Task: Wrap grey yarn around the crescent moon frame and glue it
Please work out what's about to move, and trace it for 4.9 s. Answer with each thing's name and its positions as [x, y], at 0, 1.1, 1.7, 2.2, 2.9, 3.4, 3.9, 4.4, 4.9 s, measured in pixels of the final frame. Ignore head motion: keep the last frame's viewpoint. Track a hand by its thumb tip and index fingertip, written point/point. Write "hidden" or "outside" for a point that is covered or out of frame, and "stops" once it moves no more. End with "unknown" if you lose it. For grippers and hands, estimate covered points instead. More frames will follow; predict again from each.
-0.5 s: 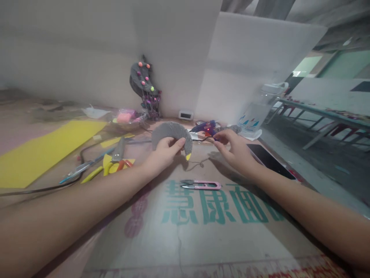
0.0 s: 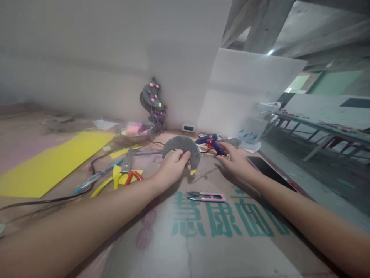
grey yarn-wrapped crescent moon: [182, 144] [181, 143] [173, 137] stops
blue hot glue gun: [212, 142] [222, 137] [225, 164] [220, 168] [219, 166] [219, 167] [219, 166] stops
left hand: [190, 152]/[187, 164] [193, 154]/[188, 162] [186, 146]/[182, 157] stops
right hand: [217, 155]/[217, 143] [214, 144]/[213, 143] [216, 167]/[214, 172] [213, 171]/[216, 176] [213, 170]/[216, 175] [212, 171]/[215, 174] [212, 169]/[213, 172] [212, 168]/[211, 169] [212, 167]/[214, 173]

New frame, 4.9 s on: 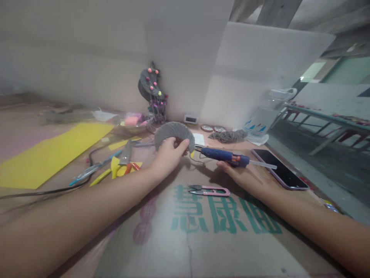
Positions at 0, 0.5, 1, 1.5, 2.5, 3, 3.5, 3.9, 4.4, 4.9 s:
blue hot glue gun: [225, 157] [239, 137] [213, 133] stops
left hand: [189, 139]/[186, 149] [188, 138]/[185, 149] [189, 139]/[184, 150] [189, 140]/[185, 151] [190, 140]/[185, 150] [191, 141]/[186, 151] [194, 145]/[188, 153] [192, 144]/[188, 154] [193, 146]/[188, 155] [195, 147]/[190, 157]
right hand: [216, 160]/[218, 166] [229, 139]/[224, 148] [209, 137]/[212, 140] [217, 140]/[218, 136] [197, 167]/[196, 173] [204, 153]/[203, 159] [202, 155]/[200, 160] [206, 154]/[205, 159] [204, 154]/[204, 159] [204, 154]/[201, 157]

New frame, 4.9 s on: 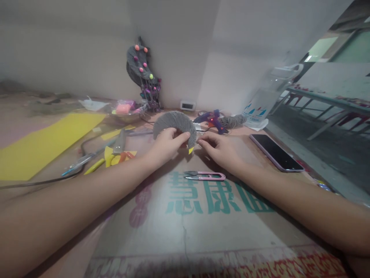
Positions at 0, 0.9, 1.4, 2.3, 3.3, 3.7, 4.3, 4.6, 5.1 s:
grey yarn-wrapped crescent moon: [175, 120] [175, 119] [176, 121] [178, 122] [177, 120] [177, 122] [178, 121] [185, 121] [185, 114]
right hand: [200, 140]/[197, 143] [195, 147]/[196, 143] [197, 144]/[197, 147] [198, 142]/[196, 148] [197, 144]/[198, 147] [197, 143]/[197, 147] [203, 136]/[199, 141] [198, 143]/[198, 144] [202, 138]/[199, 139]

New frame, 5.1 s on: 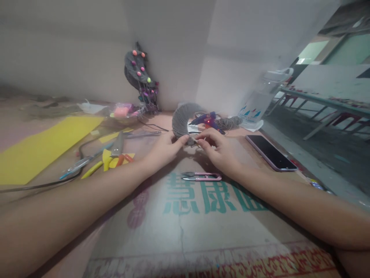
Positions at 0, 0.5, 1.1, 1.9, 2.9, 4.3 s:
grey yarn-wrapped crescent moon: [182, 117] [178, 115] [166, 114] [169, 114] [173, 115] [175, 116]
left hand: [189, 136]/[189, 142] [185, 132]/[182, 140] [176, 125]/[174, 133] [175, 126]/[179, 129] [176, 126]/[179, 133] [179, 128]/[179, 133]
right hand: [199, 140]/[195, 141] [195, 144]/[190, 137] [207, 134]/[202, 139] [220, 138]/[219, 140] unknown

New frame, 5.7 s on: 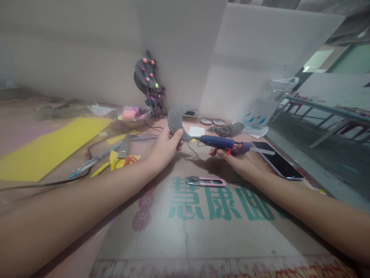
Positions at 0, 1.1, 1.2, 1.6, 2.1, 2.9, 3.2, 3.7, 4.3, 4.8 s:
grey yarn-wrapped crescent moon: [175, 119] [175, 118] [175, 118] [175, 119] [174, 118] [175, 118] [175, 119] [178, 121] [179, 121] [180, 125]
blue hot glue gun: [224, 144] [220, 145] [221, 145] [221, 145] [222, 144] [225, 134] [226, 130] [218, 124] [213, 125] [215, 126]
left hand: [184, 130]/[182, 133] [184, 130]/[182, 133] [184, 130]/[182, 133] [182, 130]/[181, 133] [182, 130]/[181, 132] [184, 130]/[182, 133] [184, 131]/[182, 134] [187, 132]/[183, 136] [186, 132]/[183, 136] [188, 136]/[181, 125]

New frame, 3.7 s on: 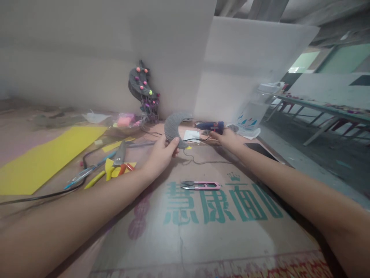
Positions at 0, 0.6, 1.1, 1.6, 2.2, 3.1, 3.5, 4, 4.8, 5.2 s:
grey yarn-wrapped crescent moon: [172, 127] [172, 127] [174, 131] [175, 132] [175, 129] [177, 129] [179, 130] [181, 130] [185, 130] [187, 133]
left hand: [181, 138]/[177, 141] [179, 137]/[178, 141] [182, 141]/[175, 131] [182, 144]/[181, 141] [188, 154]/[183, 139] [189, 150]/[183, 139] [190, 153]/[185, 142] [191, 154]/[186, 143] [183, 145]/[187, 145] [197, 159]/[190, 145]
right hand: [211, 132]/[212, 131] [216, 136]/[214, 132] [188, 164]/[188, 168] [194, 163]/[199, 160] [202, 155]/[198, 161] [205, 150]/[201, 156] [205, 147]/[202, 153] [205, 149]/[199, 147] [199, 156]/[196, 155] [200, 153]/[204, 159]

